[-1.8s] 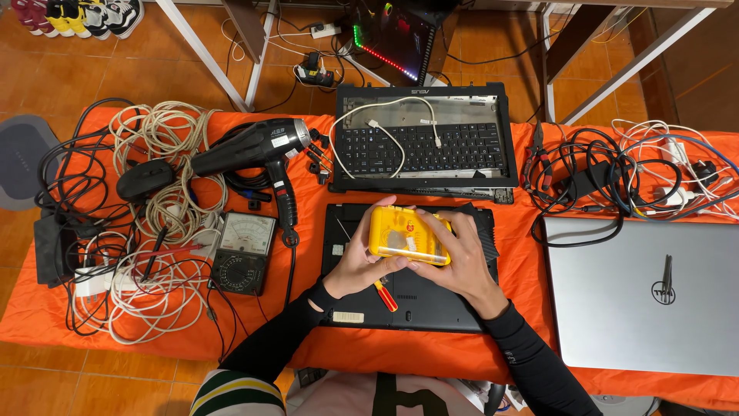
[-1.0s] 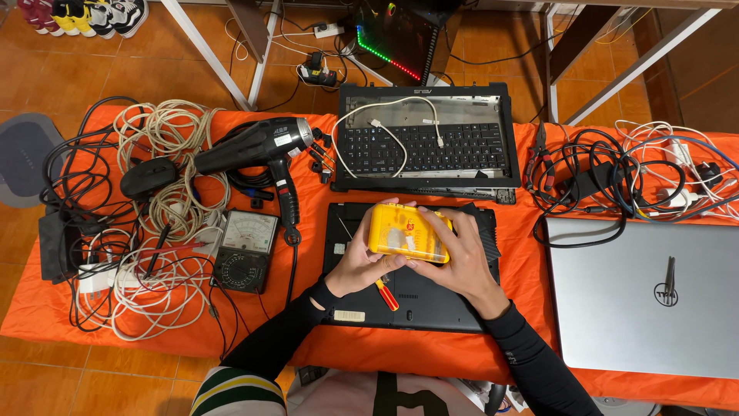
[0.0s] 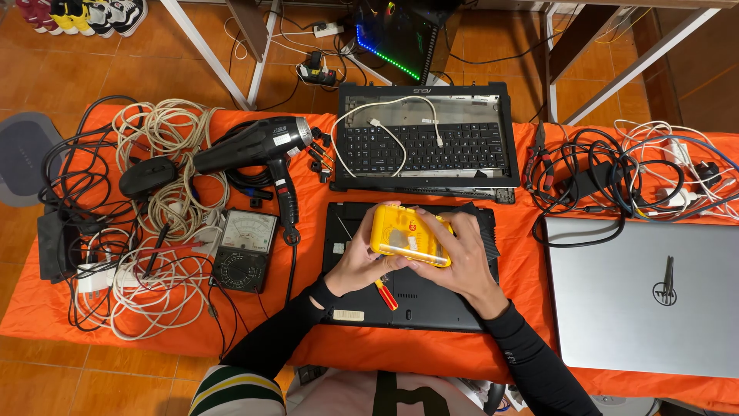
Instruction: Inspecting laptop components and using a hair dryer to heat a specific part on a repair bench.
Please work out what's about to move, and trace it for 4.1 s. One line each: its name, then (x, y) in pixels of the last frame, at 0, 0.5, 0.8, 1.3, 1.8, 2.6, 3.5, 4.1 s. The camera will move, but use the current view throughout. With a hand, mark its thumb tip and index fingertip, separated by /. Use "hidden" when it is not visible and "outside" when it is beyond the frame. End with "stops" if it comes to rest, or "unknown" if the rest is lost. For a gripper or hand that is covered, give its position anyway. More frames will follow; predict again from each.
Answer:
yellow screwdriver bit case with clear lid: (410, 236) (409, 236) (408, 236) (409, 235) (408, 235) (408, 235) (408, 226) (397, 224)
left hand: (405, 262)/(397, 207) (400, 259)/(395, 207) (399, 261)/(395, 206) (400, 261)/(394, 204) (399, 260)/(394, 205) (402, 261)/(396, 205) (399, 255)/(390, 203) (396, 258)/(374, 189)
right hand: (407, 263)/(422, 212) (405, 263)/(421, 213) (404, 264)/(421, 214) (405, 263)/(421, 211) (404, 263)/(421, 212) (406, 263)/(422, 211) (409, 256)/(424, 199) (408, 254)/(406, 204)

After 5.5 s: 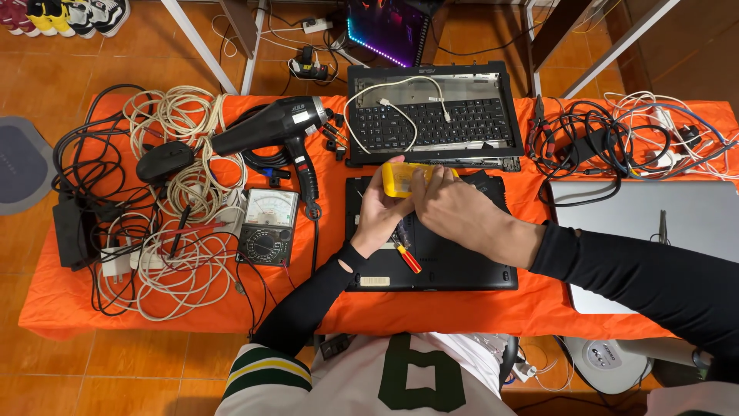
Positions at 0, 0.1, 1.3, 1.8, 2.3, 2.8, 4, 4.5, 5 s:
yellow screwdriver bit case with clear lid: (416, 180) (416, 181) (393, 178) (393, 184) (400, 185) (401, 188) (397, 196) (407, 200) (404, 195)
left hand: (419, 199)/(405, 159) (419, 200)/(405, 159) (342, 167)/(396, 143) (366, 167)/(403, 149) (384, 183)/(412, 166) (382, 183)/(414, 170) (389, 207)/(410, 161) (401, 215)/(420, 178) (383, 194)/(415, 175)
right hand: (435, 195)/(426, 166) (435, 196)/(425, 166) (402, 207)/(395, 152) (405, 213)/(399, 158) (413, 212)/(398, 175) (415, 211)/(398, 171) (408, 226)/(400, 170) (420, 224)/(413, 186) (418, 233)/(415, 174)

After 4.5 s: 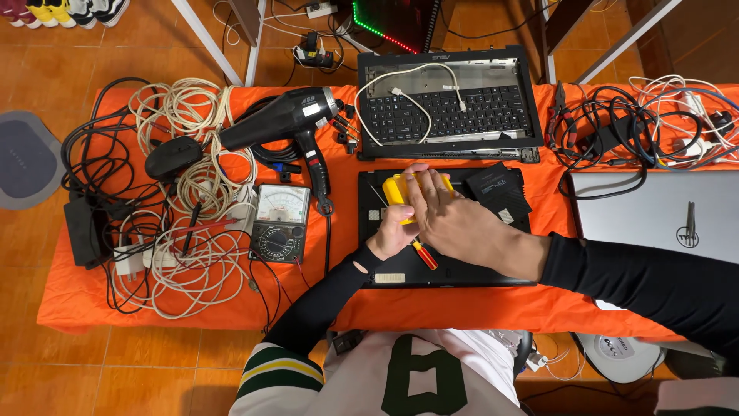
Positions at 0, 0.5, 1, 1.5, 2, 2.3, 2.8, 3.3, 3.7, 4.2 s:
yellow screwdriver bit case with clear lid: (413, 193) (411, 187) (416, 178) (453, 183) (460, 181) (460, 182) (462, 178) (461, 180) (460, 184) (458, 188)
left hand: (408, 208)/(427, 169) (389, 187)/(422, 166) (378, 177)/(422, 143) (449, 210)/(438, 161) (458, 206)/(456, 174) (450, 207)/(449, 174) (448, 207)/(460, 157) (452, 216)/(454, 165) (449, 213)/(450, 168) (440, 214)/(459, 156)
right hand: (427, 217)/(420, 178) (425, 226)/(422, 165) (429, 213)/(438, 147) (469, 199)/(453, 158) (456, 201)/(457, 161) (450, 204)/(456, 158) (446, 198)/(465, 154) (444, 203)/(465, 155) (443, 208)/(464, 159) (441, 211)/(463, 160)

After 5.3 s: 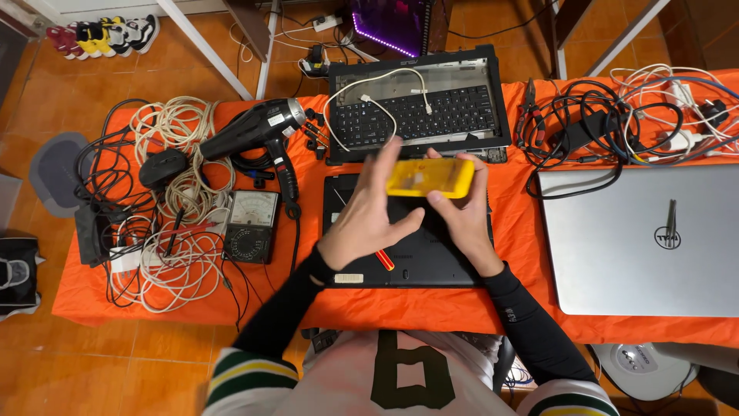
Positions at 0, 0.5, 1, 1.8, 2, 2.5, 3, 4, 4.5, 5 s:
yellow screwdriver bit case with clear lid: (430, 178) (383, 210) (378, 219) (401, 229) (404, 236) (394, 216) (350, 188) (331, 180) stops
left hand: (419, 216)/(405, 147) (338, 210)/(373, 176) (348, 212)/(378, 180) (423, 245)/(394, 198) (415, 249)/(395, 204) (371, 211)/(356, 179) (315, 188)/(310, 151) (301, 177)/(302, 151) stops
right hand: (425, 196)/(451, 156) (390, 240)/(411, 199) (385, 245)/(392, 212) (428, 269)/(423, 234) (433, 266)/(432, 230) (416, 232)/(411, 186) (409, 217)/(415, 189) (408, 153)/(421, 155) (406, 161)/(414, 163) (397, 159)/(404, 167)

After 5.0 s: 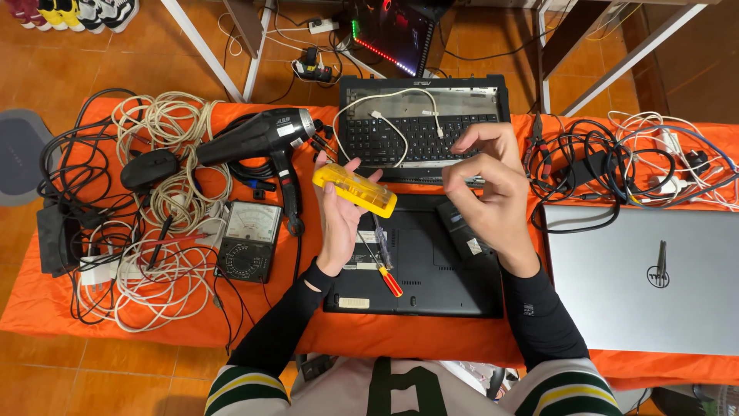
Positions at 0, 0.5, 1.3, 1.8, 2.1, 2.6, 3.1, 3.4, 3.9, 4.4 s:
yellow screwdriver bit case with clear lid: (354, 190) (357, 188) (420, 199) (432, 214) (431, 209) (417, 200) (414, 199) (408, 195) (414, 196) (427, 207)
left hand: (325, 183)/(326, 153) (319, 187)/(331, 157) (402, 211)/(387, 165) (414, 231)/(414, 173) (413, 228)/(411, 170) (399, 222)/(395, 164) (396, 220)/(391, 164) (395, 217)/(385, 160) (396, 218)/(388, 159) (411, 232)/(402, 169)
right hand: (444, 175)/(454, 184) (442, 185)/(448, 184) (435, 210)/(437, 188) (484, 185)/(465, 176) (482, 184)/(466, 170) (474, 194)/(479, 197) (465, 198)/(472, 202) (456, 196)/(474, 202) (470, 196)/(475, 201) (458, 202)/(462, 174)

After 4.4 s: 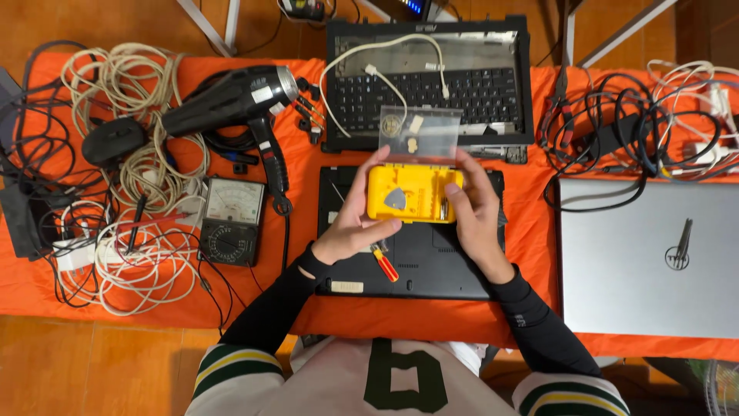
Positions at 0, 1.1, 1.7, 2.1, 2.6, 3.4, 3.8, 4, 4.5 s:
left hand: (395, 223)/(385, 149) (382, 184)/(383, 151) (370, 178)/(382, 169) (369, 179)/(389, 171) (368, 179)/(396, 172) (361, 170)/(385, 164) stops
right hand: (452, 186)/(457, 151) (440, 193)/(444, 160) (449, 186)/(447, 168) (453, 186)/(445, 174) (452, 184)/(438, 173) (469, 179)/(472, 188) (462, 184)/(472, 190) stops

